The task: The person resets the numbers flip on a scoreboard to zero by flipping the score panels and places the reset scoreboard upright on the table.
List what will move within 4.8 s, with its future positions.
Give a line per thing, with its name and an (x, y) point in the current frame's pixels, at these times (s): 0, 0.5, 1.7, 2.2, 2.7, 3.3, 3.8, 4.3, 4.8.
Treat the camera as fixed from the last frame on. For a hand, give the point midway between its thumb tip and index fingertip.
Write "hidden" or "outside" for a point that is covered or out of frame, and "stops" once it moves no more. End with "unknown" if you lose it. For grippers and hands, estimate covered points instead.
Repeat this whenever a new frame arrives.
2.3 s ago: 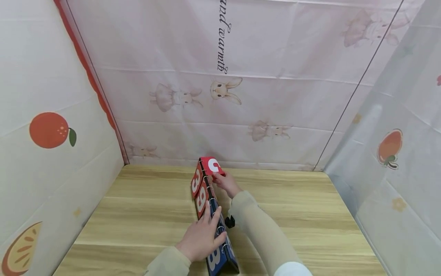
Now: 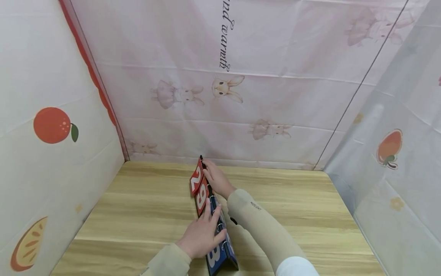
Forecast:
right hand: (200, 165) (203, 174) (212, 170) (219, 161) (201, 164) (197, 167) (194, 170) stops

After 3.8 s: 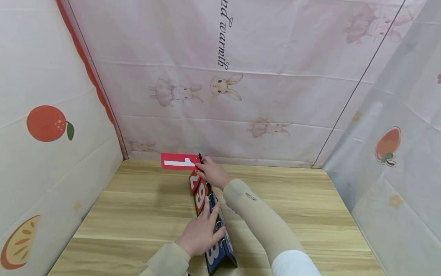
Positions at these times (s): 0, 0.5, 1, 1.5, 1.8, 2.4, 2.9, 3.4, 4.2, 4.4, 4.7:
right hand: (193, 168) (192, 171) (194, 170) (201, 166) (202, 172) (202, 174) (206, 171) (211, 163) (200, 155) (195, 159) (191, 171)

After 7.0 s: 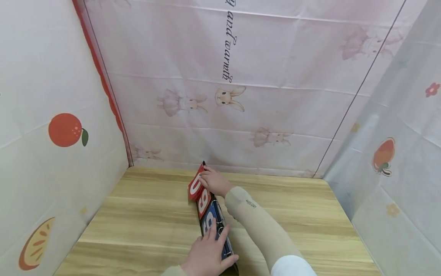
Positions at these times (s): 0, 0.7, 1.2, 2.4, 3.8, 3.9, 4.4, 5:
right hand: (196, 178) (209, 190) (210, 195) (217, 195) (211, 186) (207, 189) (203, 198) (203, 199)

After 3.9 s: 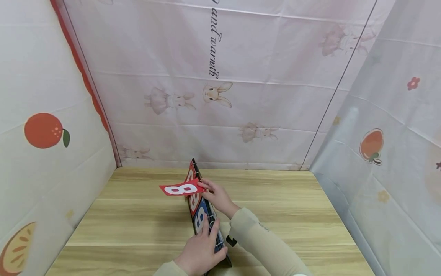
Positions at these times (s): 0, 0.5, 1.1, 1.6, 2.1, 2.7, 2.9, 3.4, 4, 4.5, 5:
right hand: (197, 185) (193, 194) (193, 195) (194, 195) (192, 197) (202, 192) (200, 193) (204, 191) (219, 185) (227, 184) (205, 186)

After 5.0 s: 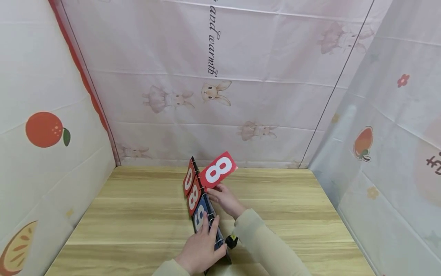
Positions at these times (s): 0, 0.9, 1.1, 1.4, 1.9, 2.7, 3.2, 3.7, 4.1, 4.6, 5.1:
right hand: (204, 185) (195, 191) (195, 192) (197, 186) (205, 191) (205, 186) (206, 184) (202, 182) (198, 184) (192, 187) (199, 182)

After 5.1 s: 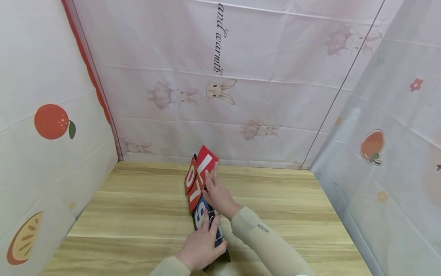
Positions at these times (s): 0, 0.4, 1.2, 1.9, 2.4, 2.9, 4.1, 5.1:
right hand: (202, 180) (205, 180) (202, 179) (190, 186) (193, 190) (199, 182) (205, 190) (211, 186)

